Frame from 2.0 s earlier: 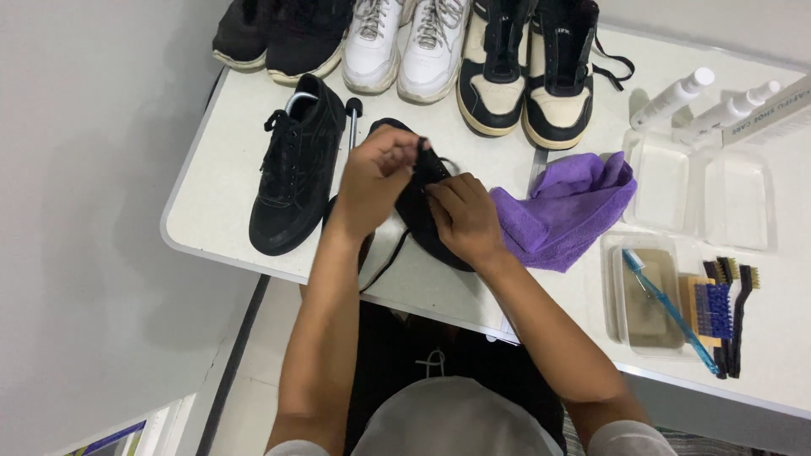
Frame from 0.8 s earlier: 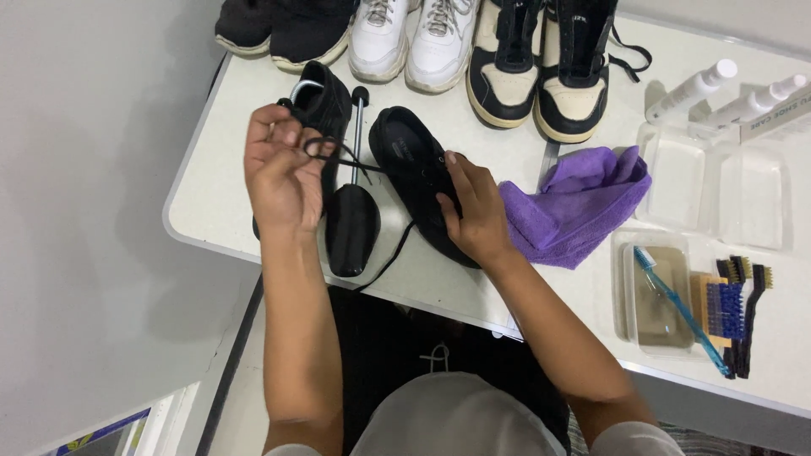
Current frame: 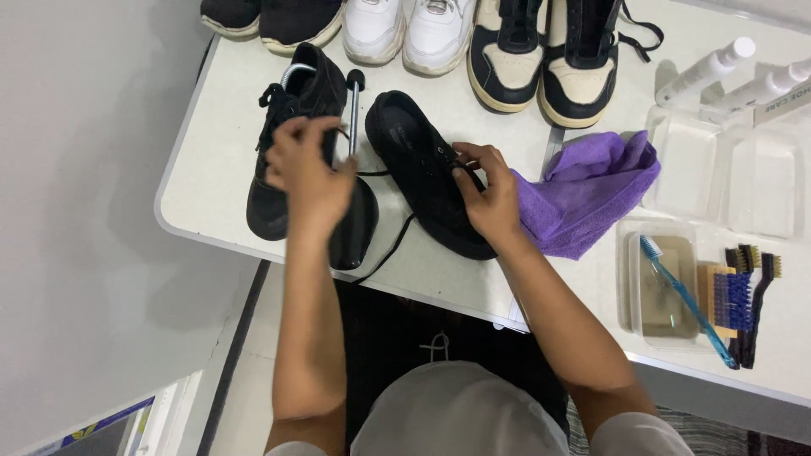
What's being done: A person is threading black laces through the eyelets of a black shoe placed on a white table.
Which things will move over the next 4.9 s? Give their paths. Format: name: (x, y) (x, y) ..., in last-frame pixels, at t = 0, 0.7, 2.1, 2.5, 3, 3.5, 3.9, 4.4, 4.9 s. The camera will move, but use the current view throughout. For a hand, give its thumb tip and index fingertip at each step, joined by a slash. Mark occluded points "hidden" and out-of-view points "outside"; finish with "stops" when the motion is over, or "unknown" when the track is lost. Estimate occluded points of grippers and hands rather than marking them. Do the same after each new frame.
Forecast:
black shoelace: (374, 174) (448, 187) (410, 154) (410, 155) (408, 153) (392, 151) (389, 149) (437, 189) (449, 182)
left hand: (349, 165)/(344, 129) (419, 167)/(416, 171) (335, 119)/(338, 126) (331, 120)/(335, 126) (322, 121)/(327, 126) (289, 117)/(296, 123) (281, 120)/(289, 122) (364, 144)/(365, 129) (445, 174)/(442, 168)
right hand: (458, 169)/(456, 143) (474, 154)/(465, 147) (462, 182)/(461, 170) (462, 176)/(466, 168) (465, 166)/(471, 165) (462, 182)/(460, 168) (451, 181)/(457, 167) (478, 172)/(466, 159) (462, 188)/(458, 164)

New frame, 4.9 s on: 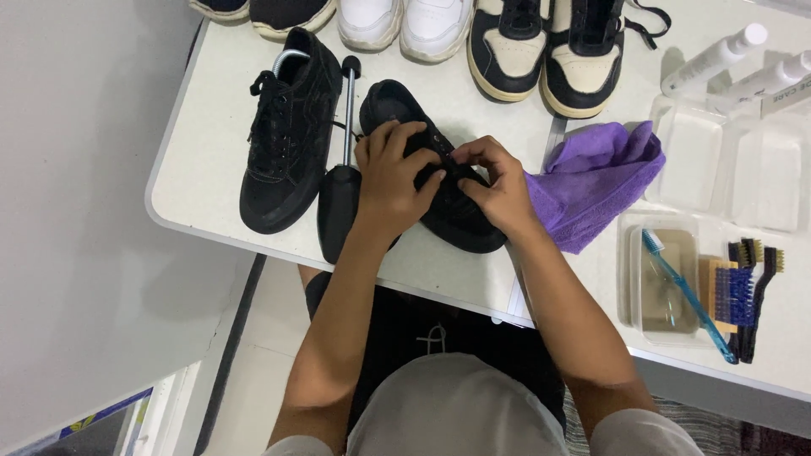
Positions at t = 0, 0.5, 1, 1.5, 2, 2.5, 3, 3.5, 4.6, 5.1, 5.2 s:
black low-top sneaker: (437, 171) (441, 173) (442, 176) (444, 178) (442, 176) (441, 172) (437, 172) (435, 172) (416, 160) (412, 179) (412, 179)
black shoelace: (446, 174) (449, 170) (450, 172) (451, 172) (449, 169) (454, 168) (453, 169) (454, 170) (333, 219) (400, 174) (411, 167)
left hand: (442, 165)/(439, 160) (444, 167)/(440, 171) (446, 164)/(445, 170) (447, 164)/(449, 172) (448, 165)/(445, 168) (454, 167)/(449, 162) (452, 162)/(448, 167) (449, 164)/(444, 170) (201, 157)/(217, 178) (260, 183)/(257, 178) (323, 184)/(322, 176)
right hand: (460, 179)/(456, 155) (456, 173)/(458, 156) (454, 178)/(455, 158) (456, 174)/(454, 157) (456, 174)/(452, 157) (460, 172)/(460, 155) (460, 172)/(458, 157) (464, 167)/(462, 154) (386, 200)/(385, 192) unknown

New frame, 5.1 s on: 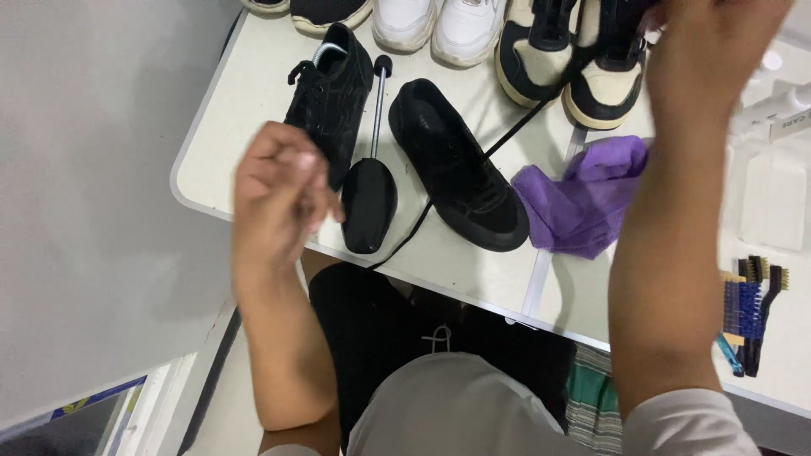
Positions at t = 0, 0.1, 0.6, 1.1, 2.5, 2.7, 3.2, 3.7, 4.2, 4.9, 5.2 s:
black shoelace: (433, 168) (443, 162) (487, 137) (462, 177) (406, 175) (405, 175) (408, 180) (409, 198) (426, 203) (429, 203) (439, 219)
left hand: (317, 158)/(312, 154) (365, 169)/(365, 161) (459, 187)/(450, 183) (447, 177)/(449, 190) (292, 161)/(300, 184) (263, 166)/(276, 188) (124, 182)/(157, 205) (167, 197)/(191, 205) (416, 205)/(429, 211) (422, 192)/(430, 207) (409, 184)/(420, 194)

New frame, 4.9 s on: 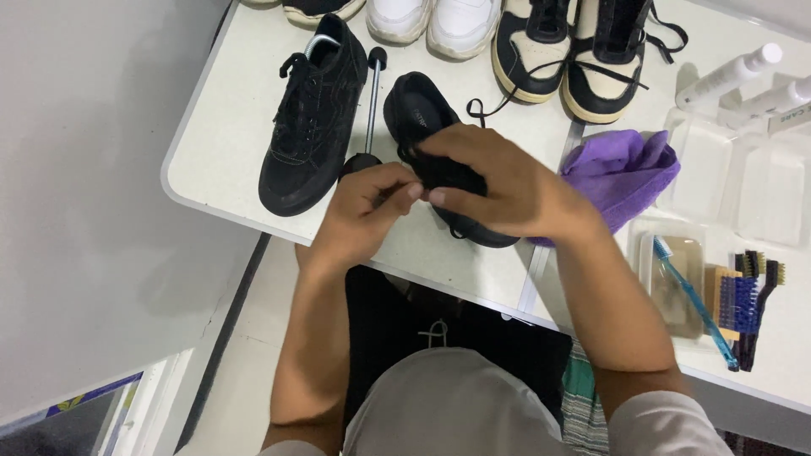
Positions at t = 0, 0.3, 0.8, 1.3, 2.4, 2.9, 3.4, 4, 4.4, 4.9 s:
black shoelace: (424, 193) (435, 208) (410, 202) (456, 178) (484, 149) (479, 152) (482, 150) (483, 151) (482, 152) (415, 175)
left hand: (417, 181)/(425, 197) (404, 173)/(415, 183) (200, 177)/(215, 186) (430, 176)/(422, 177) (411, 162)/(418, 180) (376, 165)/(386, 180) (374, 164)/(384, 179) (349, 169)/(361, 182) (346, 170)/(358, 185) (321, 188)/(338, 199)
right hand: (432, 191)/(423, 147) (443, 166)/(435, 117) (473, 154)/(478, 154) (475, 152)/(488, 166) (539, 78)/(540, 104) (583, 52)/(569, 81) (643, 33)/(623, 64) (697, 27)/(673, 53) (698, 8)/(673, 22) (493, 141)/(495, 125)

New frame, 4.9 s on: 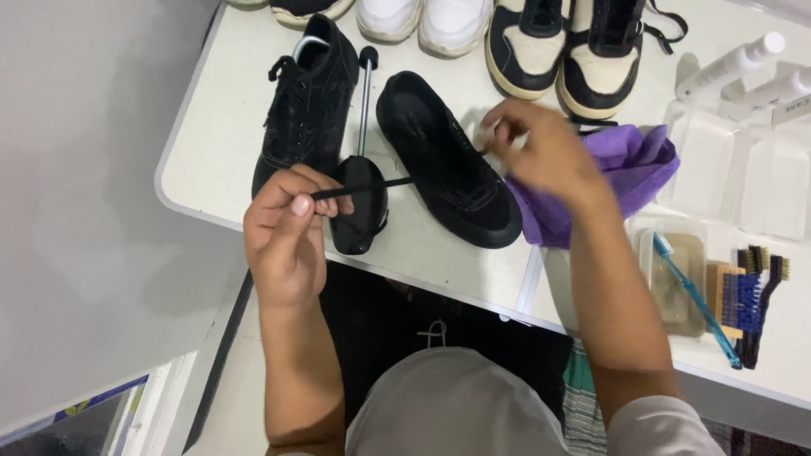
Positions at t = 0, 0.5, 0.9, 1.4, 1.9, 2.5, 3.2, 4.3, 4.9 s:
left hand: (306, 199)/(325, 209) (273, 224)/(292, 227) (267, 233)/(287, 235) (272, 224)/(292, 230) (268, 224)/(286, 228) (266, 224)/(285, 228) (266, 225)/(284, 229) (248, 243)/(269, 243) (175, 315)/(168, 294)
right hand: (485, 142)/(487, 126) (468, 160)/(468, 140) (467, 159)/(470, 141) (470, 157)/(472, 143) (470, 156)/(472, 143) (471, 155)/(473, 143) (472, 157)/(475, 144) (481, 160)/(466, 153) (438, 160)/(417, 151)

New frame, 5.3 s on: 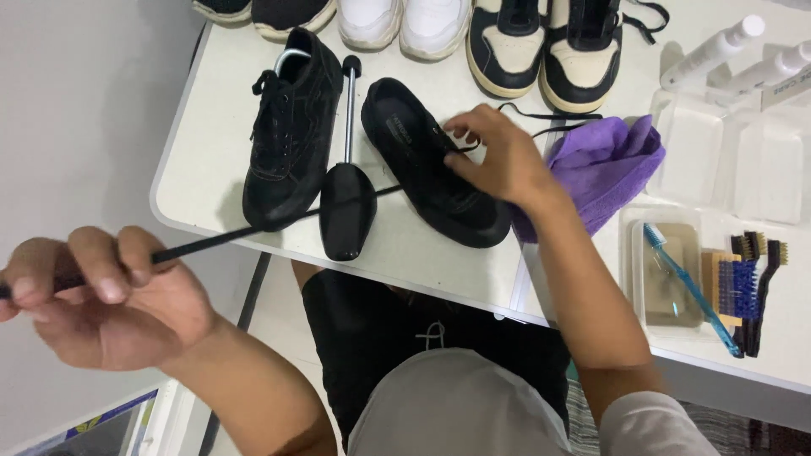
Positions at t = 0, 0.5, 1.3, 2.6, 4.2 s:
black shoelace: (384, 191) (389, 191) (392, 185) (457, 168) (475, 178)
left hand: (38, 311)/(16, 319) outside (47, 244)/(62, 262) (422, 179)/(422, 182) (401, 199)/(413, 194)
right hand: (448, 159)/(444, 132) (455, 163)/(457, 154) (461, 158)/(468, 167) (472, 142)/(474, 154) (752, 70)/(769, 57)

